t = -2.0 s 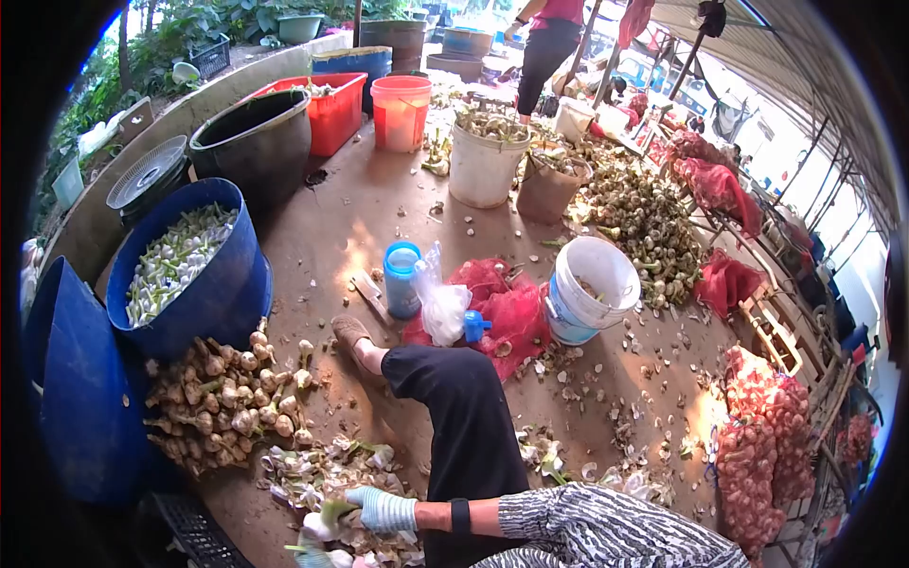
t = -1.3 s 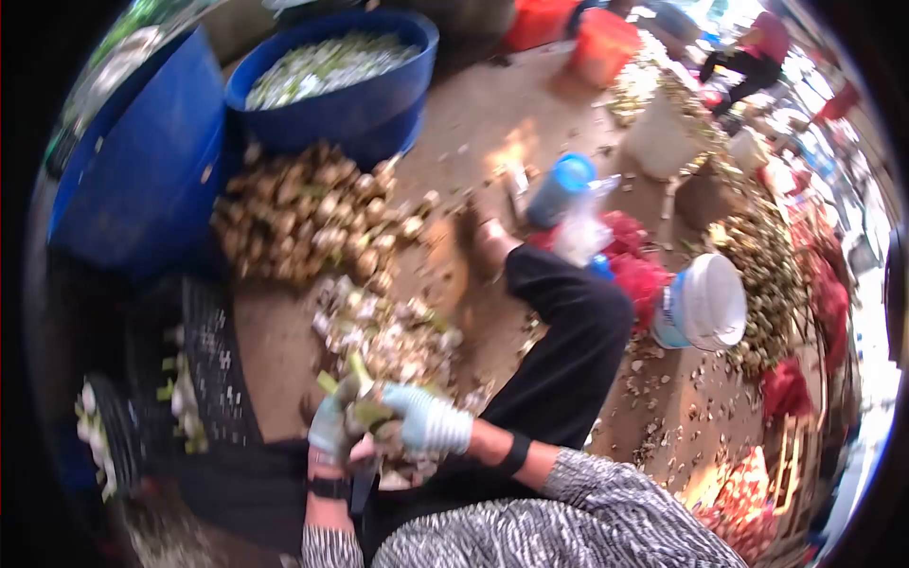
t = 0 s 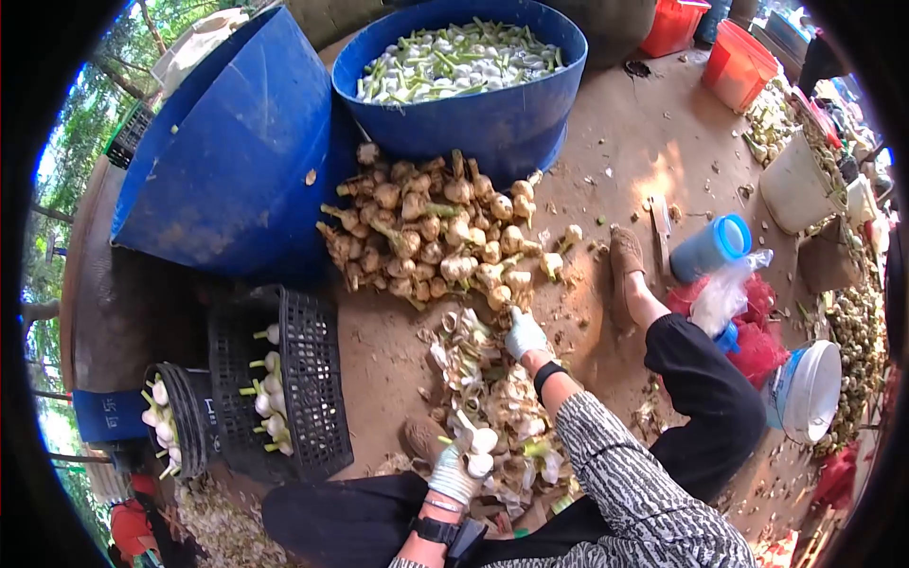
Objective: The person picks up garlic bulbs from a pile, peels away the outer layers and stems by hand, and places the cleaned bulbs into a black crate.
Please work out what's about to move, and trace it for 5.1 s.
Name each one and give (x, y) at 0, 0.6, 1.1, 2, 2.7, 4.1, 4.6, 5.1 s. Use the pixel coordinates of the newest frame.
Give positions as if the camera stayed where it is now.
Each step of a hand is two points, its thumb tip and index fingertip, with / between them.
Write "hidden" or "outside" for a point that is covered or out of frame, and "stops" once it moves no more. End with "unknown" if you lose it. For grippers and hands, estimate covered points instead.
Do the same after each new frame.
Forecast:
garlic bulb with stem: (481, 442) (424, 25) hidden hidden hidden hidden hidden hidden
garlic bulb with green stem: (520, 302) (522, 370) (515, 461) (495, 479) (503, 497) (421, 407) (441, 425) (361, 207)
left hand: (461, 427)/(481, 430) (404, 231)/(429, 224) (529, 485)/(527, 453) (510, 495)/(508, 473) (503, 502)/(508, 483) (390, 397)/(407, 390) (457, 422)/(450, 416) (339, 208)/(372, 215)
right hand: (512, 330)/(514, 313) (500, 381)/(510, 365) (523, 438)/(519, 433) (516, 478)/(508, 464) (542, 501)/(531, 492) (538, 487)/(534, 468) (515, 359)/(512, 353) (511, 347)/(508, 341)

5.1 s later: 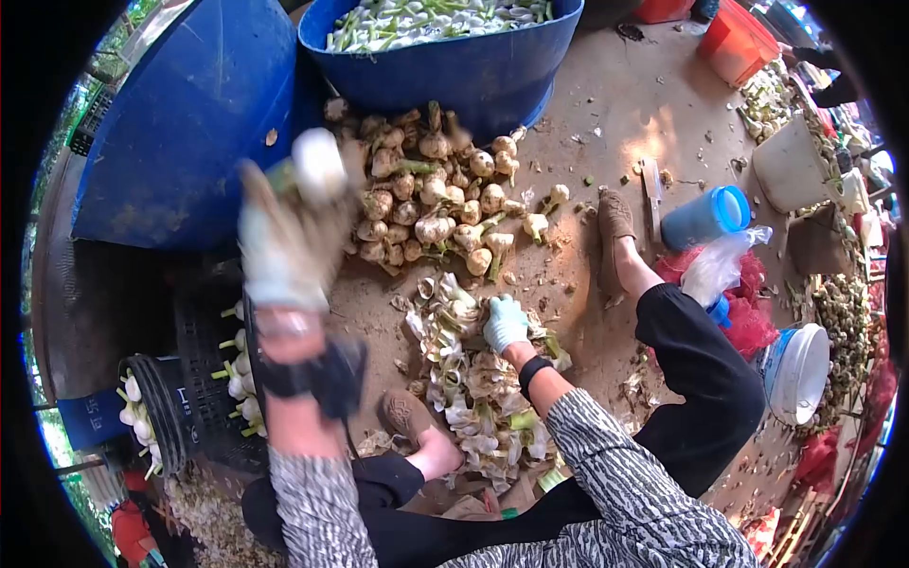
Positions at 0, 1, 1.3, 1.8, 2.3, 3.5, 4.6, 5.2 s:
garlic bulb with pale stem: (493, 302) (482, 431) (487, 459) (475, 470) (460, 534) (458, 477) (489, 479) (511, 500)
left hand: (290, 166)/(333, 172) (497, 441)/(483, 405) (499, 482)/(491, 433) (477, 483)/(487, 453) (457, 553)/(476, 530) (507, 520)/(497, 512) (468, 462)/(493, 459) (511, 495)/(504, 479)
right hand: (493, 315)/(490, 308) (499, 424)/(492, 423) (505, 451)/(493, 441) (504, 465)/(494, 451) (498, 523)/(483, 510) (494, 429)/(480, 426) (510, 503)/(501, 489) (518, 515)/(518, 492)

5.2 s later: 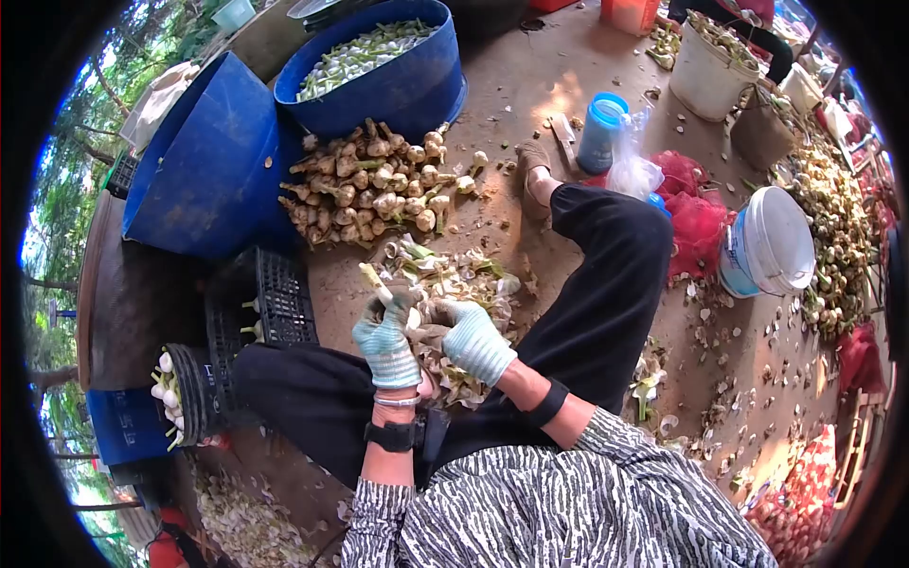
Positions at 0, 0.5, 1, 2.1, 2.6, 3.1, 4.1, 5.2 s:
garlic bulb with pale stem: (408, 315) (395, 306) (397, 293) (376, 296) (366, 294) (381, 301) (399, 290) hidden
small garlic bulb with green stem: (464, 183) (464, 183) (464, 183) (464, 183) (464, 183) (464, 183) (464, 183) (417, 286)
left hand: (395, 294)/(399, 296) (393, 286)/(395, 286) (398, 301)/(390, 292) (354, 282)/(369, 279) (349, 276)/(366, 274) (380, 288)/(381, 281) (402, 274)/(397, 268) (426, 281)/(418, 260)
right hand: (417, 331)/(423, 322) (411, 325)/(410, 323) (402, 275)/(408, 270) (397, 293)/(399, 289) (388, 298)/(390, 294) (398, 310)/(395, 307) (458, 192)/(460, 190) (425, 255)/(431, 250)

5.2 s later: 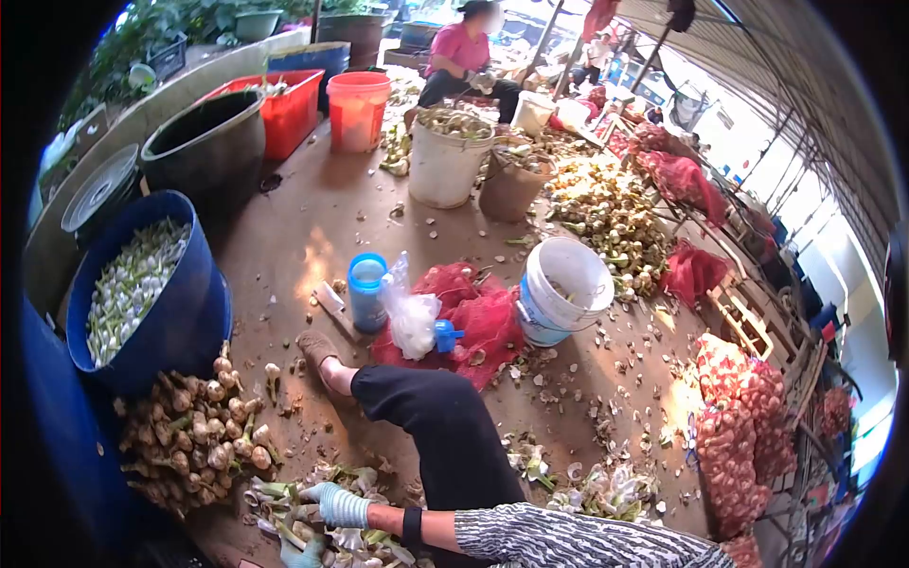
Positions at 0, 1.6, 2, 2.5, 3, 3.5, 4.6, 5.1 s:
garlic bulb with pale stem: hidden hidden hidden hidden hidden (298, 561) (312, 550) (100, 308)
small garlic bulb with green stem: (303, 531) (319, 541) (312, 546) (320, 551) (305, 554) (273, 542) (297, 531) (90, 295)
garlic bulb with thick stem: (260, 435) (260, 435) (260, 435) (260, 435) (260, 435) (260, 435) (260, 435) (258, 458)
left hand: (312, 532)/(289, 514) (327, 549)/(319, 542) (326, 550)/(318, 540) (315, 557)/(310, 548) (290, 555)/(294, 548) (260, 552)/(269, 541) (286, 536)/(290, 534) (114, 392)/(120, 385)
right hand: (296, 515)/(294, 504) (333, 542)/(328, 538) (341, 540)/(317, 531) (353, 547)/(345, 549) (356, 537)/(351, 535) (365, 540)/(350, 534) (255, 456)/(257, 445) (273, 473)/(264, 466)

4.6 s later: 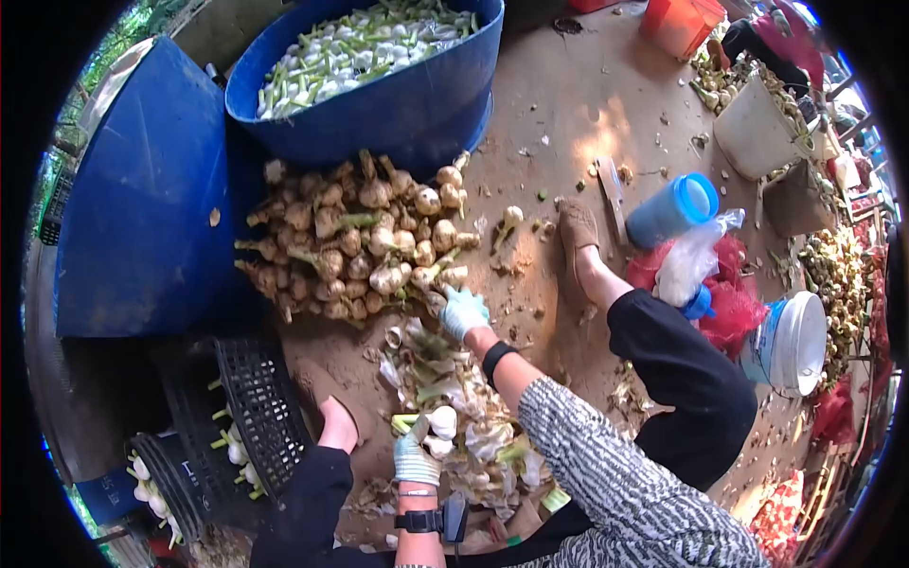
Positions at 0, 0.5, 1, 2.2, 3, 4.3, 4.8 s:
garlic bulb with pale stem: (438, 444) (327, 19) hidden hidden hidden hidden hidden
small garlic bulb with green stem: (442, 422) (304, 3) hidden hidden hidden hidden hidden
garlic bulb with thick stem: (453, 278) (457, 322) (438, 458) (423, 492) (401, 483) hidden hidden
large garlic bulb with green stem: (433, 301) (433, 301) (433, 301) (433, 301) (433, 301) (437, 359) (444, 437)
left hand: (420, 415)/(424, 413) (285, 164)/(304, 153) (460, 484)/(426, 448) (397, 490)/(418, 475) (369, 487)/(391, 472) (457, 379)/(435, 354) (463, 481)/(435, 438)
right hand: (437, 302)/(445, 288) (468, 351)/(460, 336) (460, 465)/(457, 436) (475, 498)/(458, 488) (493, 497)/(490, 475) (448, 365)/(442, 348) (478, 462)/(462, 449)

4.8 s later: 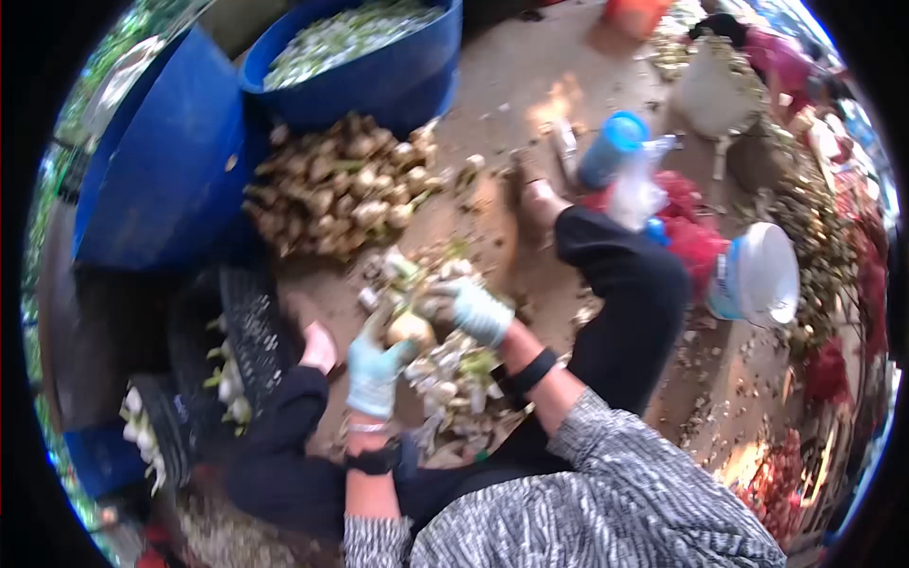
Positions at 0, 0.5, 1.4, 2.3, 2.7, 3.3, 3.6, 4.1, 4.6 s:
large garlic bulb with green stem: (409, 332) (410, 361) (405, 355) (357, 354) (316, 357) (359, 350) (355, 350) (337, 353) (201, 364)
left hand: (414, 338)/(393, 307) (374, 364)/(398, 355) (387, 368)/(391, 338) (322, 335)/(346, 323) (282, 344)/(296, 331) (343, 324)/(351, 323) (340, 326)/(345, 328) (304, 336)/(326, 329) (156, 369)/(158, 363)
right hand: (428, 321)/(414, 309) (427, 351)/(419, 346) (447, 367)/(432, 353) (457, 343)/(458, 334) (475, 388)/(468, 385) (369, 349)/(382, 339) (390, 351)/(389, 342) (428, 377)/(429, 374) (435, 231)/(442, 222)

